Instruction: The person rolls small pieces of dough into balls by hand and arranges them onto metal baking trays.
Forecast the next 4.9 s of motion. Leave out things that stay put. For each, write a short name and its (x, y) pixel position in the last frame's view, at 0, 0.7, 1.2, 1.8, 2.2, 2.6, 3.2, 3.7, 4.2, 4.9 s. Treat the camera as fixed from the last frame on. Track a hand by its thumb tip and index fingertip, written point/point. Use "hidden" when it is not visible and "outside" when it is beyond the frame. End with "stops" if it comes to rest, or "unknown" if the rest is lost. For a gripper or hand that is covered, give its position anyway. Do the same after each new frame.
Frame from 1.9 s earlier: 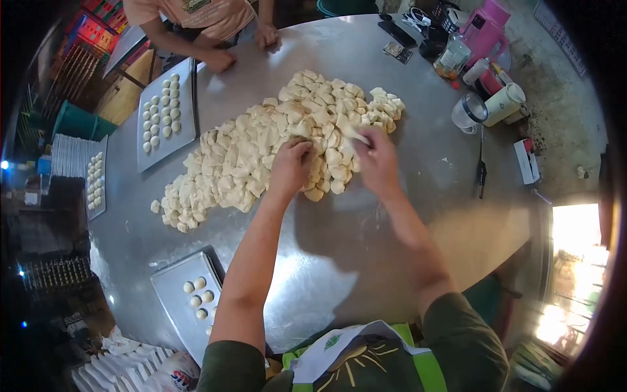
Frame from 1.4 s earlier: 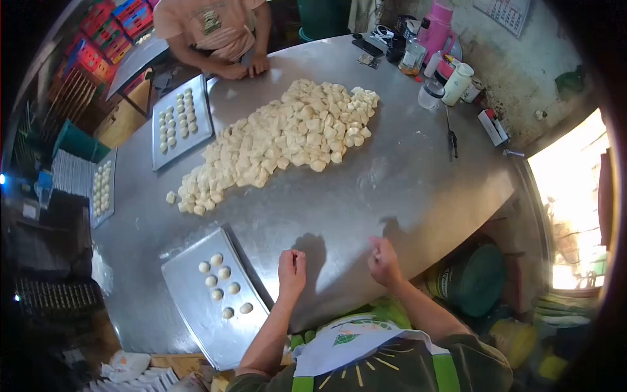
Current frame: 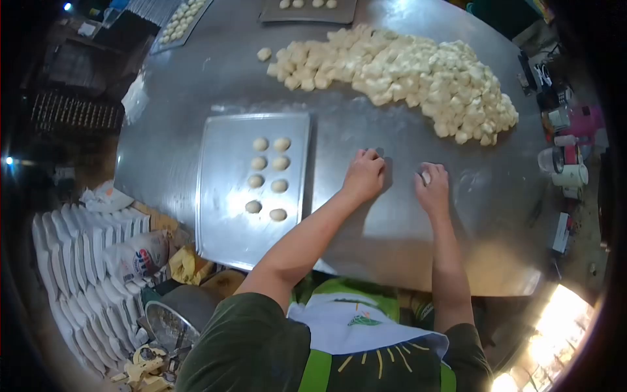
small dough ball: (425, 177) (272, 231) (271, 233) (277, 229) stops
small dough ball: hidden hidden hidden hidden (460, 85) hidden hidden hidden hidden (258, 242)
small dough ball: hidden hidden hidden hidden (463, 103) (413, 273) hidden hidden hidden (274, 251)
left hand: (378, 167)/(377, 164) (254, 228)/(248, 214) (252, 230)/(247, 218) (289, 205)/(281, 188) (457, 81)/(460, 76) (365, 214)/(363, 210) (369, 188)/(373, 180) (380, 149)/(382, 142) (385, 131)/(386, 126) (261, 252)/(258, 244)
right hand: (416, 170)/(420, 163) (272, 236)/(272, 227) (271, 238)/(271, 229) (397, 176)/(402, 174) (466, 109)/(474, 111) (401, 273)/(411, 272) (414, 207)/(416, 202) (419, 163)/(419, 156) (415, 131)/(418, 129) (280, 259)/(276, 249)

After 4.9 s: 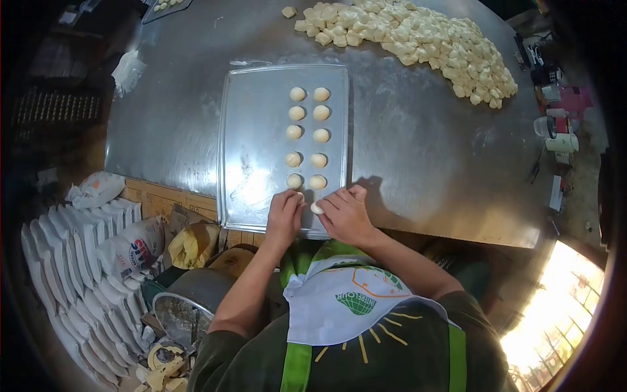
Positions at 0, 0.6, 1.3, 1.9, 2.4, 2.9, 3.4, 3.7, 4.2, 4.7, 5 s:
small dough ball: hidden (476, 63) (448, 216) hidden hidden hidden hidden (439, 111) (265, 96) stops
left hand: (303, 211)/(300, 201) (409, 125)/(416, 113) (416, 127)/(414, 121) (400, 122)/(402, 115) (406, 103)/(409, 97) (400, 86)/(400, 79) (412, 79)/(410, 75) (391, 112)/(397, 103) (256, 102)/(253, 90) (334, 38)/(327, 32) (319, 26)/(311, 25)
right hand: (324, 216)/(320, 205) (472, 61)/(474, 59) (442, 215)/(450, 211) (442, 146)/(443, 140) (448, 113)/(449, 108) (441, 102)/(440, 95) (437, 87)/(438, 81) (433, 111)/(435, 102) (271, 100)/(269, 89) (412, 124)/(415, 116) (412, 124)/(415, 115)

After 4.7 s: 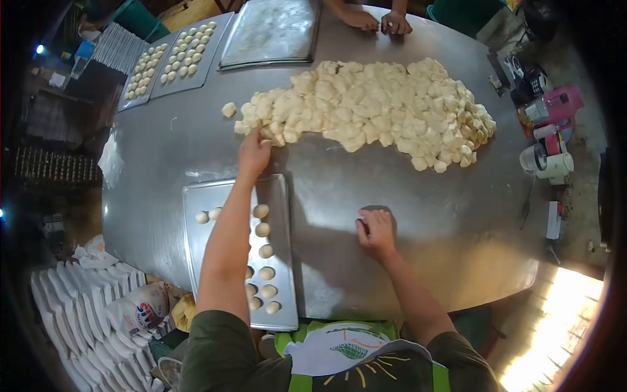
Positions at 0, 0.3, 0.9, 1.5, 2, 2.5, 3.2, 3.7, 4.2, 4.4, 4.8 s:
small dough ball: hidden (253, 124) hidden hidden hidden (232, 245) (204, 234) stops
small dough ball: (363, 224) hidden hidden hidden hidden (273, 233) (239, 235) (219, 236) stops
small dough ball: hidden hidden hidden hidden hidden hidden hidden (390, 193) (366, 257) (334, 242) hidden
small dough ball: hidden hidden hidden hidden hidden hidden (284, 116) (399, 195) (421, 245) (429, 266) hidden
small dough ball: hidden hidden hidden hidden hidden hidden hidden (399, 188) (384, 170) (305, 184) (305, 184)
left hand: (270, 139)/(264, 130) (255, 126)/(249, 125) (348, 238)/(351, 231) (367, 186)/(370, 175) (376, 170)/(372, 164) (234, 254)/(230, 243) (231, 244)/(223, 230) (374, 185)/(377, 171) (368, 262)/(371, 231) (338, 249)/(338, 236) (362, 221)/(363, 213)
right hand: (359, 221)/(361, 213) (358, 223)/(360, 214) (401, 273)/(404, 263) (398, 193)/(399, 190) (401, 175)/(402, 172) (271, 242)/(266, 230) (280, 120)/(279, 115) (414, 198)/(417, 194) (380, 257)/(397, 231) (412, 270)/(425, 261) (415, 217)/(419, 210)

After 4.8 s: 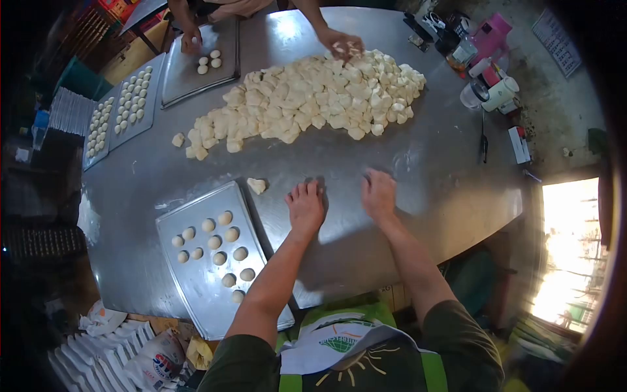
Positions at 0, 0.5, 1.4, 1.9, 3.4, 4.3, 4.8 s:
small dough ball: hidden hidden (211, 265) (188, 270) stops
small dough ball: hidden hidden (252, 238) (202, 265) stops
small dough ball: (257, 185) (257, 185) (257, 185) (257, 185) hidden (311, 214) (208, 286)
small dough ball: hidden hidden hidden hidden hidden (279, 259) (192, 289)
left hand: (319, 201)/(317, 193) (332, 180)/(331, 170) (222, 276)/(213, 267) (189, 276)/(174, 268) (311, 184)/(309, 178) (274, 268)/(273, 257) (187, 287)/(179, 281)
right hand: (367, 181)/(368, 174) (344, 174)/(343, 167) (249, 247)/(244, 236) (214, 219)/(214, 211) (361, 169)/(359, 164) (311, 221)/(307, 209) (201, 284)/(197, 277)

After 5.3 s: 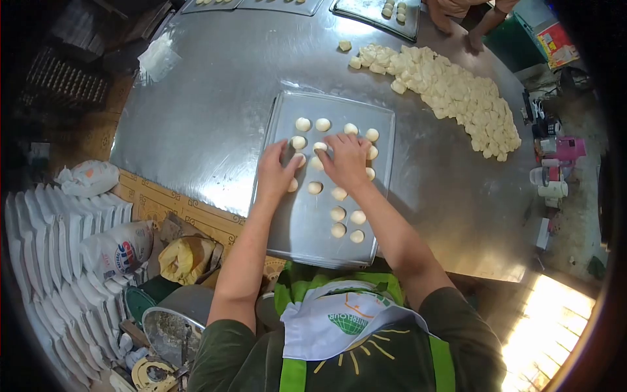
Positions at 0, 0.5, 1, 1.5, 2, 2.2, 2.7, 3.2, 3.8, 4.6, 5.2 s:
small dough ball: (345, 46) (345, 46) (345, 46) (345, 46) (345, 46) (341, 45) (460, 194) hidden hidden hidden (287, 201)
small dough ball: hidden hidden hidden hidden hidden hidden (466, 184) (452, 229) (456, 204) (459, 171) (309, 208)
left hand: (302, 161)/(294, 145) (294, 166)/(291, 152) (298, 165)/(293, 156) (319, 116)/(313, 108) (345, 62)/(334, 51) (336, 47)/(327, 44) (460, 178)/(460, 181) (435, 203)/(431, 201) (426, 168)/(428, 161) (437, 156)/(437, 153) (287, 208)/(285, 196)
right hand: (320, 152)/(324, 146) (303, 157)/(304, 156) (304, 154)/(304, 153) (492, 140)/(490, 140) (465, 175)/(472, 160) (458, 182)/(465, 169) (471, 179)/(472, 173) (455, 227)/(460, 227) (456, 193)/(457, 186) (460, 169)/(463, 162) (311, 216)/(311, 206)

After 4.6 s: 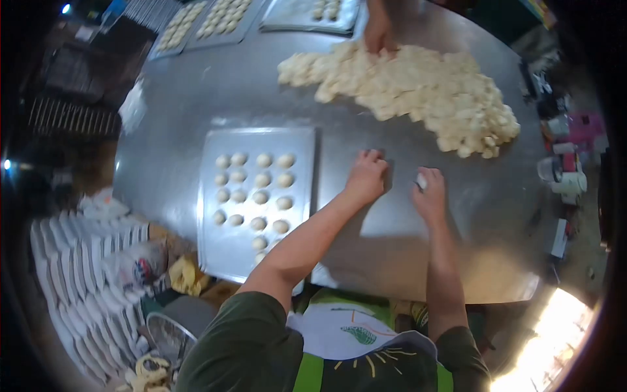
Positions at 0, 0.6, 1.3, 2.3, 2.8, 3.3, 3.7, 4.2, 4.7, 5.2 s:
small dough ball: (421, 180) (234, 238) stops
small dough piece: hidden hidden (398, 155) (398, 197) (395, 197) (391, 198) (459, 305) hidden hidden hidden
small dough piece: hidden hidden hidden hidden (337, 56) (338, 200) (292, 174) hidden hidden hidden
left hand: (380, 169)/(381, 165) (223, 236)/(219, 227) (394, 207)/(378, 107) (364, 143)/(366, 132) (339, 61)/(337, 47) (339, 183)/(324, 187) (291, 155)/(287, 154) (374, 180)/(377, 166) (378, 151)/(380, 144) (385, 144)/(383, 142)
right hand: (417, 180)/(421, 170) (230, 246)/(226, 239) (397, 162)/(403, 152) (394, 195)/(400, 193) (393, 195)/(398, 196) (374, 200)/(378, 197) (425, 275)/(439, 269) (432, 207)/(435, 199) (418, 153)/(418, 146) (411, 144)/(414, 139)

